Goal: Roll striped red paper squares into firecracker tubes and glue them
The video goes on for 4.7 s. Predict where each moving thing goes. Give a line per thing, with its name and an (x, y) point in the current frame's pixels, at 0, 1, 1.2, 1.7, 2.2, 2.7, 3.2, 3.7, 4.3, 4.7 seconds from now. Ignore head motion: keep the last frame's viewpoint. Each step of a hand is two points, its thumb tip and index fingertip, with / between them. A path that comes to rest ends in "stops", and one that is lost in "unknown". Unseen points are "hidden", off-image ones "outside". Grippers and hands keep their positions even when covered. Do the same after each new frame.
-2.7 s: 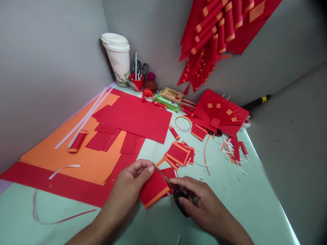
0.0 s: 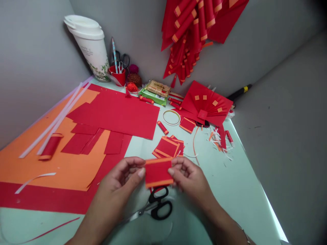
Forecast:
red paper square with two orange stripes: (159, 172) (165, 152) stops
red paper square with white tape strips: (159, 188) (159, 188) (161, 176) (157, 182) (160, 189) (159, 192) (160, 197) (161, 199) (161, 197) (155, 194)
white tape backing strip: hidden (168, 174) (168, 174) (164, 174) (160, 177) (158, 177) hidden hidden hidden hidden
white tape backing strip: hidden hidden hidden hidden (158, 199) (159, 206) hidden hidden (161, 207) (154, 204)
left hand: (147, 168)/(144, 165) (155, 176)/(151, 167) (155, 176)/(150, 168) (150, 175)/(149, 166) (158, 180)/(158, 180) (159, 179)/(157, 187) (160, 186)/(161, 194) (160, 186)/(161, 197) (161, 186)/(163, 193) (157, 182)/(159, 184)
right hand: (168, 168)/(169, 165) (171, 169)/(168, 168) (171, 170)/(167, 171) (166, 180)/(168, 182) (171, 179)/(165, 178) (168, 182)/(162, 181) (168, 190)/(160, 187) (167, 186)/(160, 188) (167, 183)/(161, 186) (164, 197)/(157, 178)

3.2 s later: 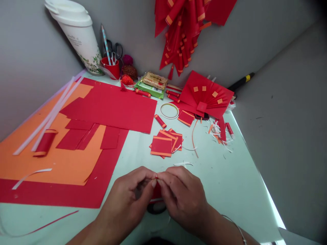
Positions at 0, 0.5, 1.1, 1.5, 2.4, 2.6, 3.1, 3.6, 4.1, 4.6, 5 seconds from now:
red paper square with white tape strips: (157, 191) (158, 192) (158, 190) (152, 188) (158, 188) (159, 188) (158, 187) (158, 182) (151, 172) (154, 177) (155, 172)
white tape backing strip: hidden hidden (158, 200) (150, 197) hidden hidden hidden (155, 193) (148, 185) (151, 187) (154, 181)
left hand: (157, 180)/(158, 187) (157, 180)/(158, 190) (157, 180)/(160, 186) (154, 175)/(156, 178) (158, 179)/(161, 185) (158, 179)/(160, 187) (158, 178)/(161, 184) (151, 170)/(150, 175) (144, 165)/(142, 162) (147, 170)/(145, 170) (147, 167)/(144, 169)
right hand: (164, 183)/(156, 180) (163, 180)/(157, 181) (164, 176)/(158, 179) (161, 190)/(153, 172) (165, 179)/(157, 181) (165, 177)/(157, 179) (168, 177)/(161, 181) (183, 169)/(181, 171) (181, 166)/(180, 172) (201, 143)/(191, 143) (202, 139)/(198, 141)

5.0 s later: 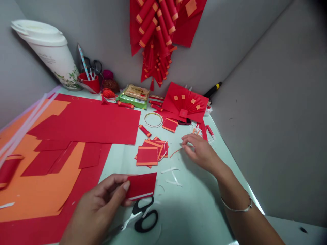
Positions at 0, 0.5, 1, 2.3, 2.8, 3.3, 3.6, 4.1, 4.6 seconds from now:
long orange paper strip: (178, 150) (174, 153) (184, 193) (142, 184) (143, 184) (143, 185) (144, 183) stops
left hand: (131, 182)/(130, 184) (130, 179)/(129, 178) (134, 179)/(131, 178) (142, 185)/(145, 179) (143, 185)/(148, 179) (142, 185)/(146, 182) (141, 185)/(145, 187) (143, 188)/(147, 190) (142, 188)/(145, 190)
right hand: (185, 145)/(182, 147) (179, 152)/(175, 156) (165, 173)/(163, 168) (152, 186)/(149, 193) (151, 186)/(150, 193) (152, 187)/(151, 193) (153, 185)/(153, 191) (153, 185)/(152, 182) (154, 184)/(151, 187)

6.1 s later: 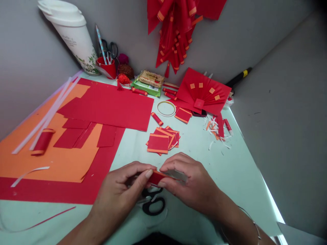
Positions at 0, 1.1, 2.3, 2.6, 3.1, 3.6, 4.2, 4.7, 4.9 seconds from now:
black-handled scissors: (149, 200) (149, 200) (149, 200) (137, 202) (139, 205) (156, 209) (170, 188) (174, 169) (166, 174)
red paper square with white tape strips: (156, 178) (155, 183) (137, 171) (136, 169) (132, 173) (128, 170) (126, 166) (135, 171) (136, 175)
long orange paper strip: (160, 173) (160, 170) (145, 159) (145, 134) (145, 132) (141, 131) (136, 126) (147, 133) (150, 135)
white tape backing strip: hidden (154, 195) (140, 179) (142, 175) (137, 181) (135, 177) (134, 170) (140, 179) (142, 181)
left hand: (154, 173)/(156, 176) (151, 168)/(148, 178) (138, 156)/(135, 158) (136, 152)/(130, 154) (130, 152)/(127, 151) (127, 150)/(125, 152) (123, 148)/(121, 149) (133, 153)/(130, 154) (135, 154)/(133, 156)
right hand: (160, 180)/(159, 175) (173, 172)/(170, 175) (156, 203)/(153, 204) (152, 209)/(152, 206) (150, 208)/(148, 209) (177, 220)/(155, 197) (185, 198)/(166, 189) (183, 177)/(168, 166) (174, 183)/(160, 169)

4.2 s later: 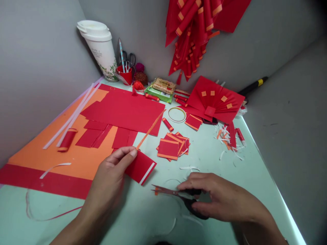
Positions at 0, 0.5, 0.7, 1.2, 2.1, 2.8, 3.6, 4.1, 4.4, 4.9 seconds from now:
black-handled scissors: (181, 195) (186, 176) (178, 180) (174, 179) (172, 180) (172, 181) (171, 181) (171, 181) (172, 183) (173, 181)
red paper square with white tape strips: (140, 167) (147, 174) (149, 177) (149, 179) (152, 181) (152, 181) (153, 185) stops
long orange paper strip: (150, 130) (160, 137) (163, 140) (165, 140) (167, 145) (155, 152) (165, 151) (155, 152) (162, 149) (154, 151)
white tape backing strip: (147, 173) (153, 182) (154, 184) (154, 187) (156, 189) (156, 190) (157, 194) stops
left hand: (138, 151)/(136, 151) (147, 156)/(144, 157) (149, 157)/(146, 159) (150, 158)/(147, 160) (150, 161)/(147, 164) (150, 160)/(149, 164) (155, 163)/(154, 170) stops
right hand: (196, 207)/(177, 195) (194, 185)/(179, 172) (185, 190)/(171, 174) (181, 191)/(167, 176) (179, 192)/(164, 176) (180, 190)/(163, 177) (176, 191)/(162, 172) (176, 190)/(161, 173) (177, 193)/(161, 174) (177, 190)/(163, 175)

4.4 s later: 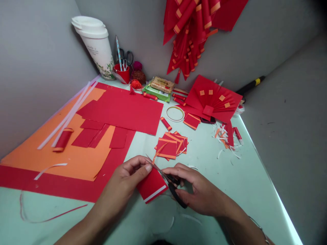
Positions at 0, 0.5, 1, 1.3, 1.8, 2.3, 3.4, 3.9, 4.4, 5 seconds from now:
black-handled scissors: (170, 183) (171, 180) (174, 171) (174, 171) (174, 168) stops
red paper square with white tape strips: (151, 184) (152, 185) (144, 169) (151, 172) (162, 180) (166, 192) (164, 196) (166, 195) stops
long orange paper strip: (160, 149) (152, 151) (153, 147) stops
white tape backing strip: (155, 193) (155, 195) (154, 173) (161, 174) (172, 183) (166, 178) hidden hidden (172, 178) (196, 163)
left hand: (153, 164)/(152, 169) (153, 164)/(151, 170) (138, 153)/(133, 154) (145, 155)/(141, 157) (160, 168)/(153, 172) (165, 177)/(163, 186) (166, 183)/(164, 192) (168, 183)/(166, 193) (166, 181)/(162, 190) (161, 178)/(156, 188)
right hand: (175, 193)/(159, 174) (175, 190)/(161, 175) (180, 178)/(173, 166) (180, 177)/(173, 171) (172, 180)/(171, 176) (170, 181)/(165, 177) (171, 183)/(167, 188) (173, 180)/(168, 186) (177, 181)/(173, 184) (197, 156)/(198, 158)

